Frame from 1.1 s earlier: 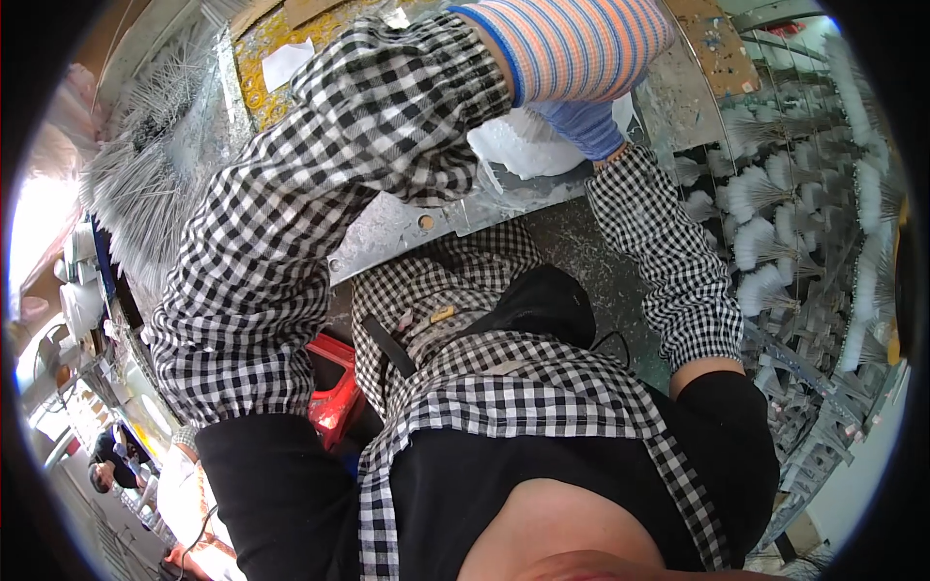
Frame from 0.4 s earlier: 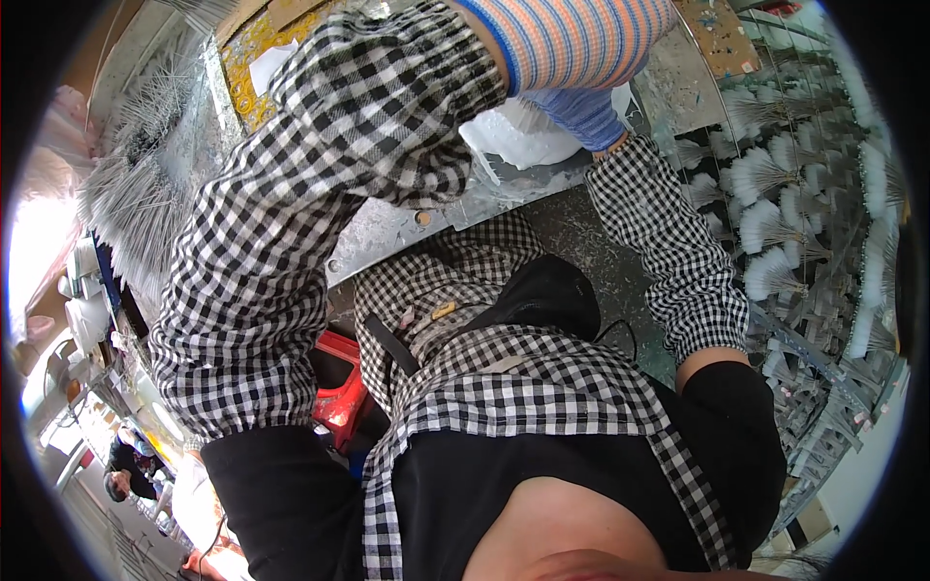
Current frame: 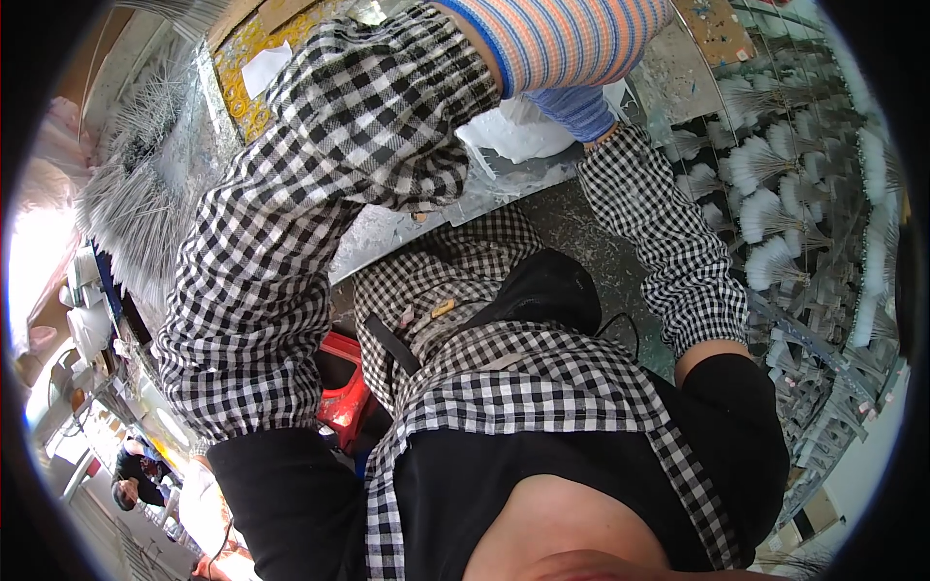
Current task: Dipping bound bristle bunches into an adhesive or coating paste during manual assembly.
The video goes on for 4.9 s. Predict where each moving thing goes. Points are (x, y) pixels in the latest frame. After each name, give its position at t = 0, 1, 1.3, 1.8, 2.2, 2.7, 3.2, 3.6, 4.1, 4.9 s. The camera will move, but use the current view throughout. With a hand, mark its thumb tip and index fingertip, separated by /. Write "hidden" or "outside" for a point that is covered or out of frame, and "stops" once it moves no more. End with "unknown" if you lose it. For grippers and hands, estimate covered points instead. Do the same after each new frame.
bound bunch of grey bristles: hidden (543, 53) (395, 139) (278, 124) (177, 120) (286, 183) (304, 188) (281, 255) (339, 227) (338, 190)
left hand: (590, 39)/(591, 23) (599, 99)/outside (404, 158)/(389, 125) (296, 158)/(280, 138) (211, 129)/(199, 119) (335, 159)/(320, 149) (352, 179)/(339, 172) (351, 219)/(319, 170) (255, 235)/(324, 156) (344, 217)/(362, 178)
right hand: (488, 88)/(519, 36) (467, 90)/(467, 40) (403, 108)/(387, 84) (343, 58)/(338, 52) (270, 60)/(229, 99) (238, 126)/(218, 41) (226, 136)/(257, 112) (248, 251)/(177, 258) (402, 84)/outside (474, 145)/(462, 122)

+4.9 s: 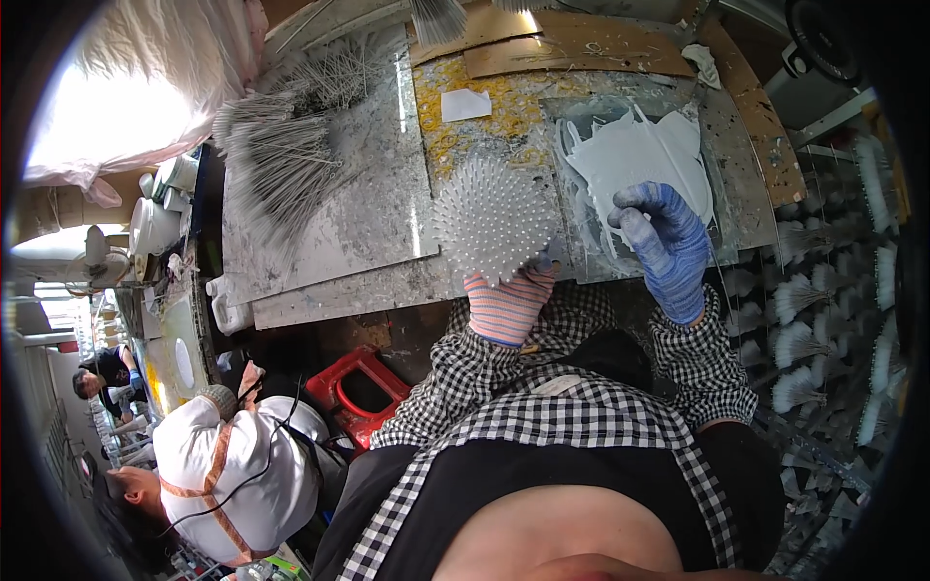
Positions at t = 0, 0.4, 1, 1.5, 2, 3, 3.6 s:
bound bunch of grey bristles: (494, 221) (481, 215) (407, 204) (436, 169) (580, 150) (664, 177) (602, 164)
left hand: (492, 242)/(514, 220) (462, 235)/(483, 213) (406, 187)/(413, 172) (469, 165)/(461, 139) (612, 119)/(594, 93) (641, 186)/(660, 156) (644, 109)/(628, 79)
right hand: (624, 216)/(621, 201) (618, 220)/(613, 204) (568, 201)/(558, 184) (514, 224)/(520, 198) (604, 183)/(612, 151) (629, 191)/(626, 167) (639, 170)/(644, 151)

